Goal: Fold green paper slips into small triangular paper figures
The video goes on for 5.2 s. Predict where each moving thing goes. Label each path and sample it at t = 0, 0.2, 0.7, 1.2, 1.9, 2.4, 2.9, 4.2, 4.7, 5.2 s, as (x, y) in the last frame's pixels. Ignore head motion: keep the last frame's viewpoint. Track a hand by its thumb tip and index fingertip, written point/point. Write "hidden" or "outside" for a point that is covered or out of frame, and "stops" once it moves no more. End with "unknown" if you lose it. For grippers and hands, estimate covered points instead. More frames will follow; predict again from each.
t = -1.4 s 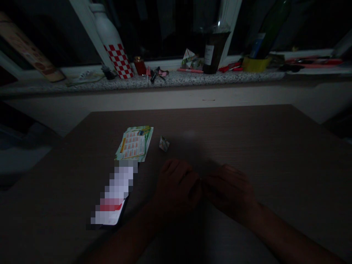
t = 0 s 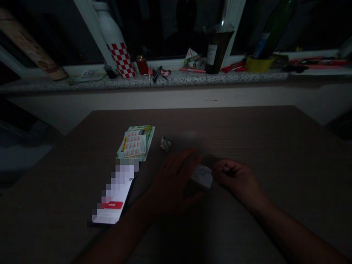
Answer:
green and white printed paper slip: (201, 176) (201, 179) (199, 179) (193, 176) (202, 170) (205, 174) (205, 170) (199, 181) (198, 179) (199, 177)
left hand: (199, 191)/(203, 160) (199, 194)/(203, 164) (188, 181)/(197, 175) (196, 181)/(195, 180) (196, 182)/(201, 174) (195, 181)/(203, 179) (195, 184)/(205, 182) (192, 195)/(203, 190) (188, 190)/(192, 190) (191, 183)/(190, 184)
right hand: (211, 172)/(213, 172) (211, 175)/(212, 175) (210, 176)/(207, 175) (207, 184)/(209, 188) (213, 178)/(212, 182) (212, 180)/(211, 183) (211, 179)/(212, 185) (206, 184)/(197, 174) (205, 185)/(199, 180) (209, 187)/(200, 179)

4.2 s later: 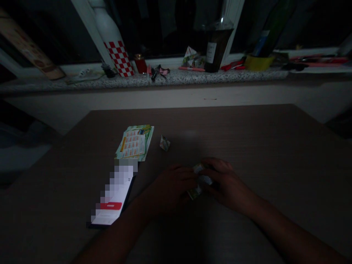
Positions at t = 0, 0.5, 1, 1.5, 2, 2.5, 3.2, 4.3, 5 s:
green and white printed paper slip: (199, 181) (197, 179) (198, 177) (200, 176) (199, 176) (198, 171) stops
left hand: (191, 195)/(203, 190) (187, 191)/(192, 190) (190, 183)/(189, 184) (191, 181)/(190, 182) (191, 180)/(189, 182) (188, 174)/(187, 175) (191, 174)/(185, 174) (196, 179)/(185, 174) (186, 176)/(179, 176)

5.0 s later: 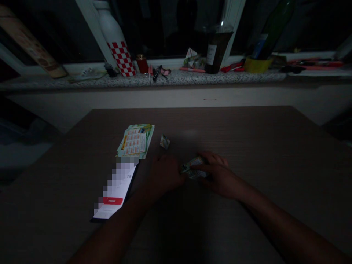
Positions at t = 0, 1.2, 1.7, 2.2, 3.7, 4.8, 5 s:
green and white printed paper slip: (195, 168) (199, 178) (204, 169) (201, 172) (209, 166) (197, 183) (199, 184)
left hand: (185, 174)/(179, 174) (192, 174)/(188, 169) (198, 178)/(200, 179) (195, 176)/(196, 176) (178, 169)/(179, 169) (198, 172)/(196, 171) (198, 171)/(198, 171)
right hand: (202, 179)/(191, 168) (203, 176)/(199, 153) (205, 169)/(204, 155) (210, 177)/(207, 176) (222, 173)/(220, 175) (206, 197)/(201, 176) (206, 207)/(202, 178)

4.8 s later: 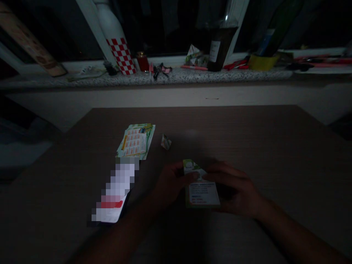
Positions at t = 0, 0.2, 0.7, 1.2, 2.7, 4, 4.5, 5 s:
green and white printed paper slip: (200, 187) (202, 188) (202, 183) (207, 185) (209, 187) (209, 185) (210, 189) (205, 182)
left hand: (201, 176)/(199, 173) (201, 174)/(201, 174) (192, 170)/(199, 175) (204, 182)/(208, 185) (205, 181)/(213, 186) (204, 192)/(205, 194) (209, 195)/(209, 192) (210, 181)/(210, 180)
right hand: (209, 201)/(205, 180) (210, 213)/(206, 181) (213, 190)/(209, 186) (213, 181)/(210, 182) (212, 180)/(211, 184) (214, 191)/(210, 189) (215, 189)/(215, 192) (215, 176)/(215, 181)

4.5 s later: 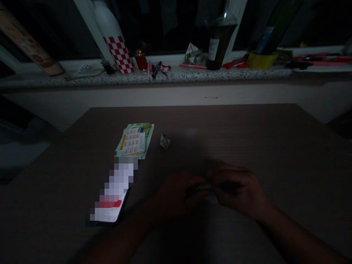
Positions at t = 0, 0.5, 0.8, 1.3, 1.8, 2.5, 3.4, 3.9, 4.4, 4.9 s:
green and white printed paper slip: (208, 188) (203, 181) (206, 180) (206, 179) (206, 177) (205, 177) (204, 178) (207, 174) (209, 170) (210, 170)
left hand: (207, 193)/(207, 191) (209, 179)/(208, 179) (208, 177)/(210, 178) (205, 173)/(209, 177) (200, 170)/(202, 173) (199, 169)/(197, 170) (194, 165)/(194, 167) (200, 171)/(200, 175) (201, 171)/(201, 176) (202, 173)/(203, 180)
right hand: (213, 188)/(214, 191) (213, 175)/(214, 180) (213, 173)/(214, 178) (213, 171)/(214, 176) (211, 168)/(212, 172) (211, 169)/(212, 173) (209, 168)/(211, 173) (213, 165)/(213, 170) (215, 163)/(215, 167) (215, 162)/(217, 166)

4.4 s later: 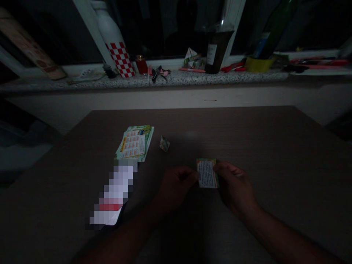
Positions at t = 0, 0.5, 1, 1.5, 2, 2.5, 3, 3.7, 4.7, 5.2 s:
green and white printed paper slip: (207, 173) (208, 172) (209, 171) (209, 170) (209, 170) (209, 181) (191, 165) (196, 170) (201, 174) (206, 167)
left hand: (199, 174)/(200, 179) (201, 175)/(202, 183) (202, 175)/(203, 183) (203, 176)/(203, 188) (201, 178)/(202, 185) (196, 180)/(204, 177) (195, 172)/(194, 168) (201, 178)/(200, 171) (194, 176)/(192, 179) (200, 178)/(201, 183)
right hand: (214, 165)/(214, 169) (214, 164)/(215, 169) (214, 164)/(216, 167) (215, 164)/(216, 168) (215, 164)/(216, 167) (211, 172)/(213, 177) (208, 172)/(207, 171) (203, 177)/(204, 179) (207, 175)/(211, 177) (202, 178)/(203, 177)

